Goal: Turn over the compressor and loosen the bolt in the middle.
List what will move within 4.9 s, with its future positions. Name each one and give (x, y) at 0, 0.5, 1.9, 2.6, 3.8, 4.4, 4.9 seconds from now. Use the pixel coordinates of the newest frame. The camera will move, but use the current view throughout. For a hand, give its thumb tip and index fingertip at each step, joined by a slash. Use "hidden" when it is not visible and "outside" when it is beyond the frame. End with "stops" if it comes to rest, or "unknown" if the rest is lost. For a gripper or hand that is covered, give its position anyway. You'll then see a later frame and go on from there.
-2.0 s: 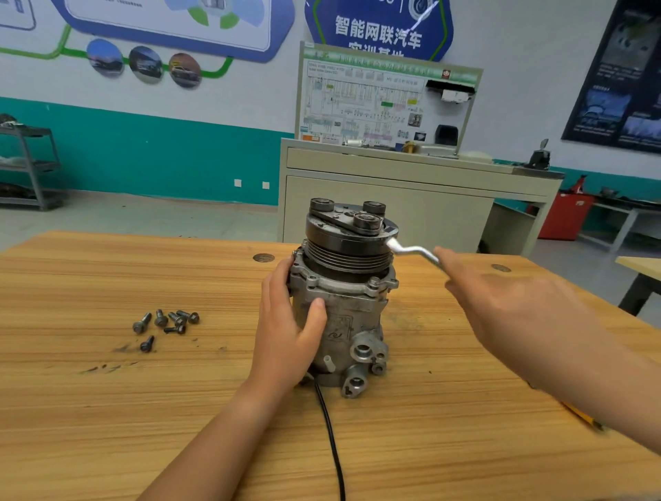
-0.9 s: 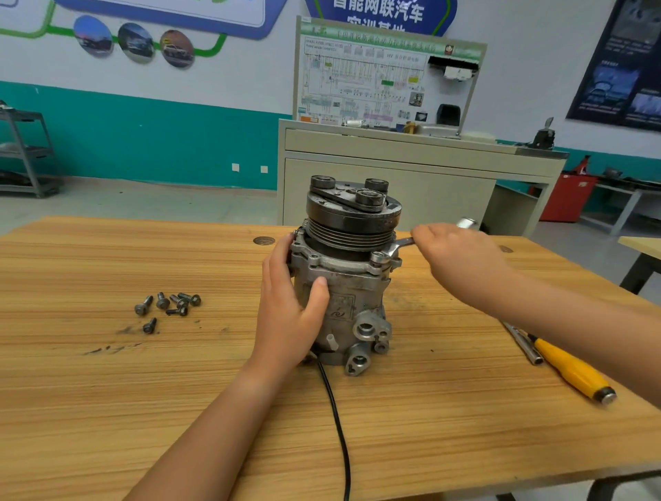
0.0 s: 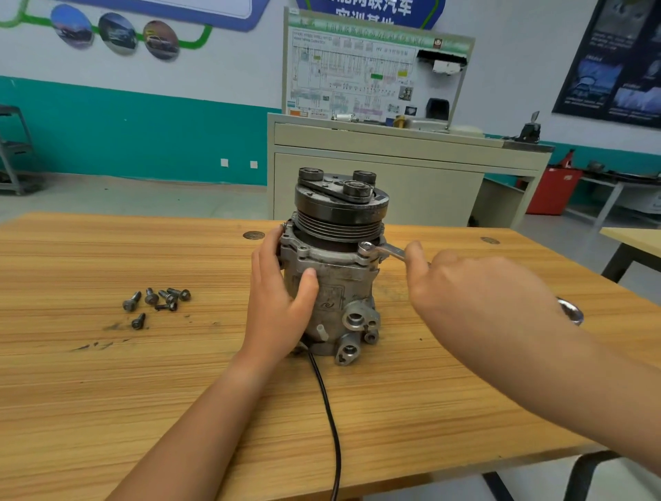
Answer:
silver offset ring wrench: (454, 279) (431, 228) (431, 231) (463, 271) (456, 257) (446, 267) (460, 264)
right hand: (447, 274)/(396, 225) (444, 231)/(415, 221) (451, 241)/(425, 226) (448, 266)/(408, 219) (431, 257)/(411, 220) (441, 265)/(408, 245) (442, 255)/(396, 213)

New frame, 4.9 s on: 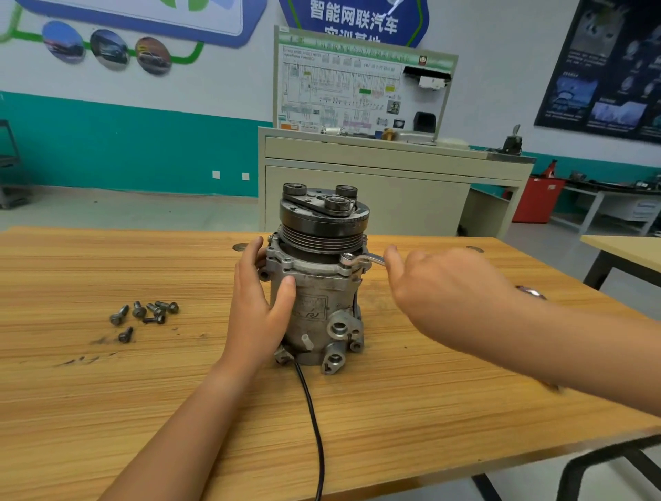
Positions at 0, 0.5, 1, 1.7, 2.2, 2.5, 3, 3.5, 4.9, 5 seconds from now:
silver offset ring wrench: (434, 274) (401, 241) (434, 266) (430, 273) (425, 262) (427, 266) (428, 273) (415, 265) (434, 231) (438, 258)
left hand: (291, 276)/(264, 234) (292, 277)/(264, 234) (291, 277)/(268, 235) (291, 275)/(266, 234) (291, 276)/(271, 236) (290, 276)/(270, 236) (289, 275)/(272, 236) (291, 278)/(266, 235) (344, 302)/(266, 235) (343, 301)/(267, 236)
right hand: (417, 266)/(374, 226) (417, 250)/(400, 240) (415, 262)/(380, 224) (386, 265)/(399, 274) (421, 260)/(385, 246) (371, 255)/(399, 278) (390, 267)/(385, 269) (387, 275)/(398, 268) (408, 230)/(404, 211) (412, 255)/(392, 225)

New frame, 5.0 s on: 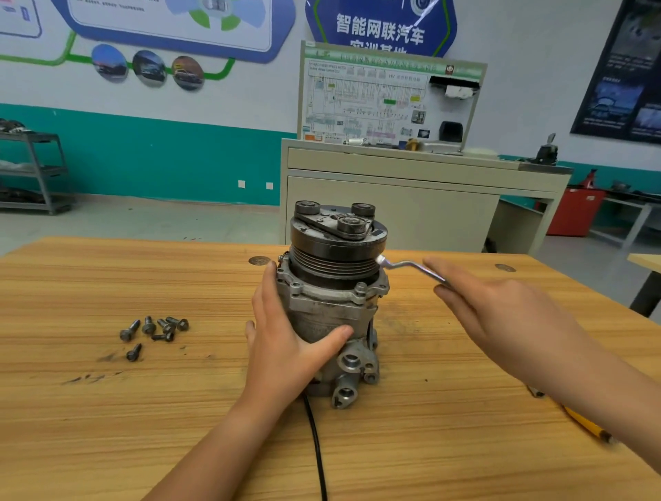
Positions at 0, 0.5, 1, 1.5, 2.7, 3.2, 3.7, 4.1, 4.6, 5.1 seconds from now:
silver offset ring wrench: (465, 289) (458, 321) (460, 310) (405, 259) (426, 265) (479, 279) (454, 332) (455, 323) (447, 325) (459, 293)
right hand: (435, 287)/(412, 249) (441, 318)/(397, 264) (425, 307)/(395, 259) (404, 266)/(390, 249) (451, 279)/(426, 264) (462, 283)/(451, 285) (418, 314)/(396, 273) (436, 308)/(387, 254) (448, 309)/(417, 288) (482, 307)/(418, 259)

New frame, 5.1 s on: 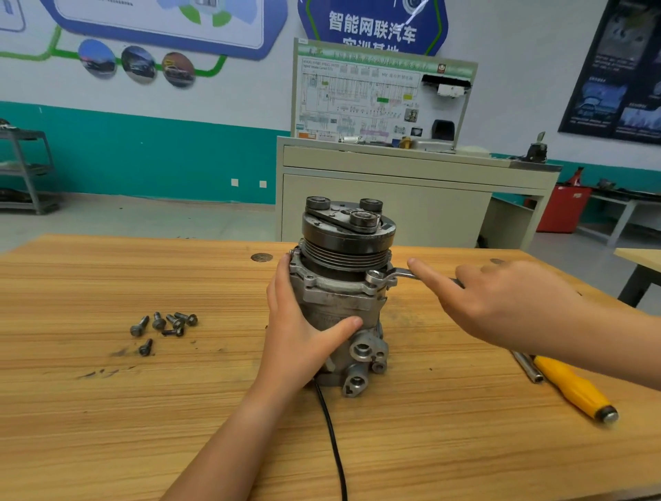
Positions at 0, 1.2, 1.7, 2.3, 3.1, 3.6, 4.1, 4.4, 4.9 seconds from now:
silver offset ring wrench: (465, 283) (468, 305) (481, 299) (437, 259) (463, 290) (470, 274) (439, 254) (475, 304) (473, 295)
right hand: (486, 296)/(425, 252) (439, 295)/(393, 243) (403, 276)/(412, 306) (404, 270)/(419, 281) (407, 275)/(397, 277) (420, 279)/(404, 258) (419, 254)/(409, 233) (454, 315)/(434, 280) (439, 287)/(399, 268)

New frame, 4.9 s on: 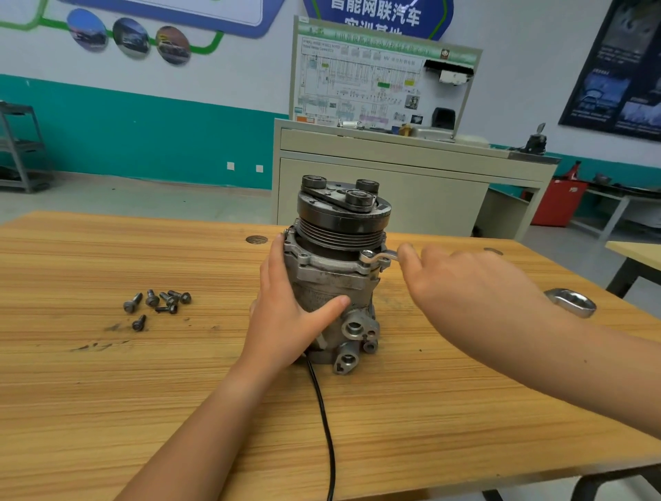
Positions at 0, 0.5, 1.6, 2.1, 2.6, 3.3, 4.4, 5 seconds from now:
silver offset ring wrench: (465, 275) (405, 230) (428, 234) (477, 269) (455, 288) (457, 248) (456, 271) (464, 258)
left hand: (351, 300)/(278, 226) (354, 300)/(279, 225) (351, 299)/(277, 225) (351, 298)/(278, 226) (350, 298)/(279, 227) (346, 299)/(277, 227) (337, 307)/(276, 247) (330, 306)/(281, 250)
right hand: (432, 266)/(393, 248) (408, 236)/(393, 234) (432, 243)/(414, 231) (436, 261)/(416, 223) (458, 278)/(430, 261) (442, 251)/(401, 224) (439, 267)/(406, 245) (415, 260)/(401, 245)

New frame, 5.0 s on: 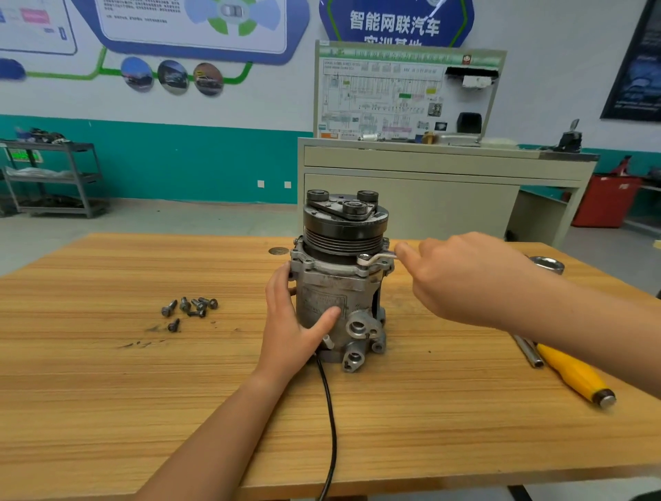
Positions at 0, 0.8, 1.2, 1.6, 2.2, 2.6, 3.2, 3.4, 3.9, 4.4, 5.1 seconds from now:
silver offset ring wrench: (454, 259) (441, 237) (441, 269) (454, 267) (449, 258) (436, 229) (449, 280) (447, 276) (444, 255) (407, 231) (441, 280)
right hand: (407, 262)/(397, 249) (422, 236)/(421, 230) (424, 263)/(407, 250) (430, 265)/(400, 238) (417, 265)/(398, 246) (429, 237)/(395, 226) (423, 273)/(398, 236) (425, 272)/(396, 242) (435, 262)/(387, 233) (420, 245)/(400, 237) (426, 280)/(400, 233)

